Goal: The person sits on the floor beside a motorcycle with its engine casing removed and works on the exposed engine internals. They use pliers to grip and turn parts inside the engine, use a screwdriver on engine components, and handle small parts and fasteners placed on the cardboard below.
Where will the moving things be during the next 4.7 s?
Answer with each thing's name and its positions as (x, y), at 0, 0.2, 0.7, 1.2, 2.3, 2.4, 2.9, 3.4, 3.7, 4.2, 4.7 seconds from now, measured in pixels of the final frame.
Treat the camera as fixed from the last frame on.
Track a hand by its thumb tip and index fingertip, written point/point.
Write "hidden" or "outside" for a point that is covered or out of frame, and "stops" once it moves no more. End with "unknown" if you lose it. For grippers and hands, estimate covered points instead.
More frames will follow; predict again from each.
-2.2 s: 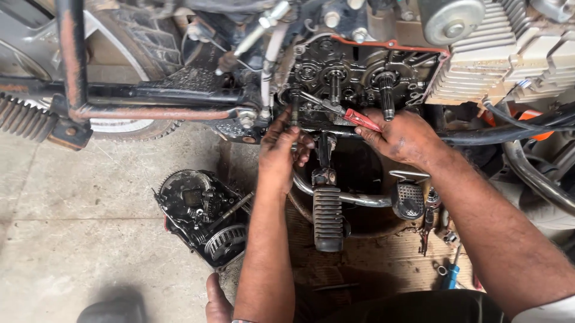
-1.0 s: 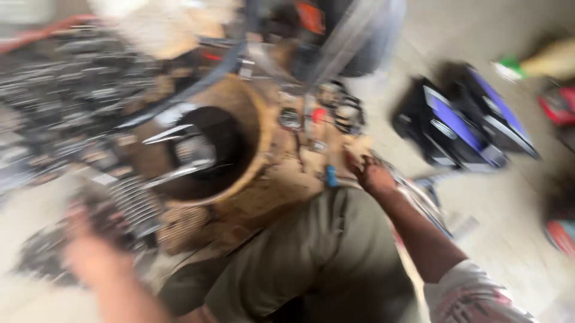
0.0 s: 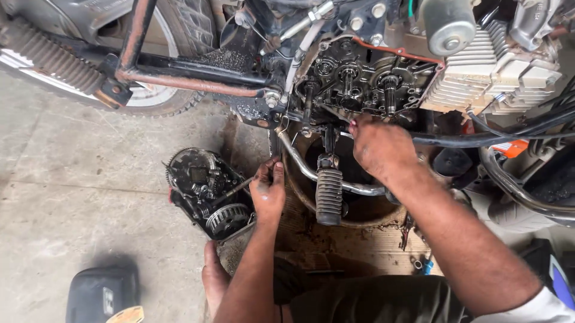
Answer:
small red-handled screwdriver: (346, 118) (350, 110) (351, 101) (344, 104) (341, 99) (342, 98) (337, 104) (344, 100) (342, 101) (341, 99) (331, 95)
right hand: (354, 129)/(366, 136) (367, 122)/(369, 121) (359, 113)/(367, 105) (344, 105)/(357, 109) (342, 101)/(356, 104) (342, 99)/(356, 106) (347, 120)/(344, 111) (344, 102)/(355, 106) (343, 100)/(354, 103) (342, 100)/(348, 100) (330, 97)/(338, 97)

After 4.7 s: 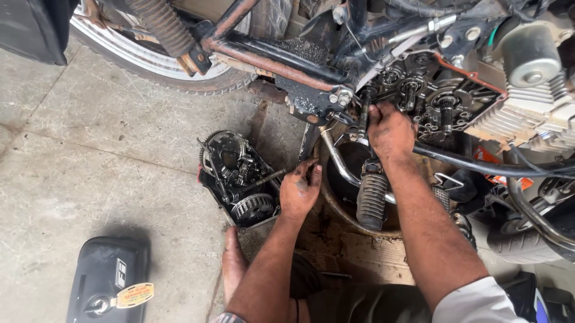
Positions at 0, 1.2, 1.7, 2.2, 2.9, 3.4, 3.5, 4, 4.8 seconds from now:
small red-handled screwdriver: (373, 108) (379, 105) (378, 114) (374, 134) (372, 161) (340, 246) (347, 248) (343, 241) (340, 240)
left hand: (320, 169)/(315, 160) (321, 168)/(316, 160) (321, 167)/(315, 159) (327, 167)/(325, 157) (337, 193)/(340, 185) (271, 139)/(268, 140) (267, 139)/(263, 139) (270, 141)/(265, 141) (254, 161)/(250, 159)
right hand: (372, 109)/(378, 111) (371, 106)/(370, 95) (369, 119)/(367, 113) (365, 138)/(365, 132) (366, 157)/(366, 156) (344, 255)/(343, 252) (344, 253)/(343, 251) (342, 248)/(339, 244) (342, 246)/(342, 245)

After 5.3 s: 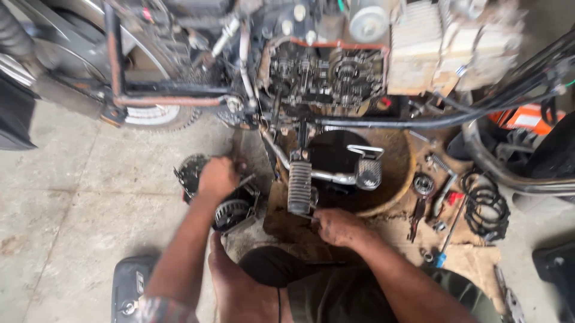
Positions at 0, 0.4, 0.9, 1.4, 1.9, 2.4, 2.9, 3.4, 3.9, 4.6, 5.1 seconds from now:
small red-handled screwdriver: (314, 218) (316, 222) (329, 154) (282, 86) (271, 79) (283, 90) (282, 97) (280, 77) (278, 92) (271, 89) (304, 60)
left hand: (242, 167)/(239, 164) (253, 173)/(256, 173) (270, 173)/(269, 176) (263, 171)/(265, 174) (261, 172)/(263, 174) (262, 173)/(264, 175) (263, 172)/(266, 175) (266, 173)/(268, 175) (265, 173)/(268, 175) (264, 172)/(266, 174) (268, 170)/(271, 172)
right hand: (321, 226)/(317, 222) (326, 227)/(322, 221) (320, 160)/(327, 148) (291, 102)/(287, 94) (286, 92)/(283, 84) (284, 100)/(291, 87) (284, 105)/(285, 92) (278, 84)/(286, 67) (280, 96)/(289, 86) (272, 54)/(277, 40) outside

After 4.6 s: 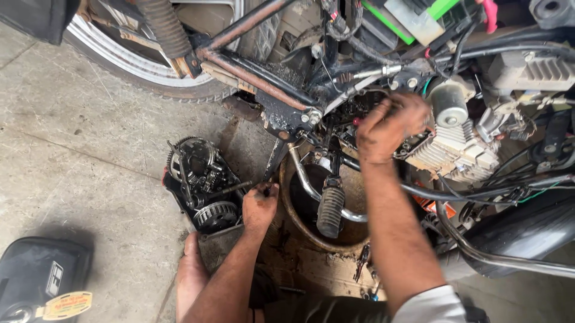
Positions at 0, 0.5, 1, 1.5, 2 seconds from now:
small red-handled screwdriver: (354, 122) (361, 108) (270, 203) (274, 217) (359, 193)
left hand: (277, 185)/(272, 186) (279, 184)/(276, 186) (272, 178)/(275, 177) (251, 168)/(275, 176) (264, 178)/(279, 183)
right hand: (378, 98)/(388, 90) (428, 69)/(437, 73) (391, 162)/(423, 144) (324, 251)/(332, 228) (359, 206)/(360, 196)

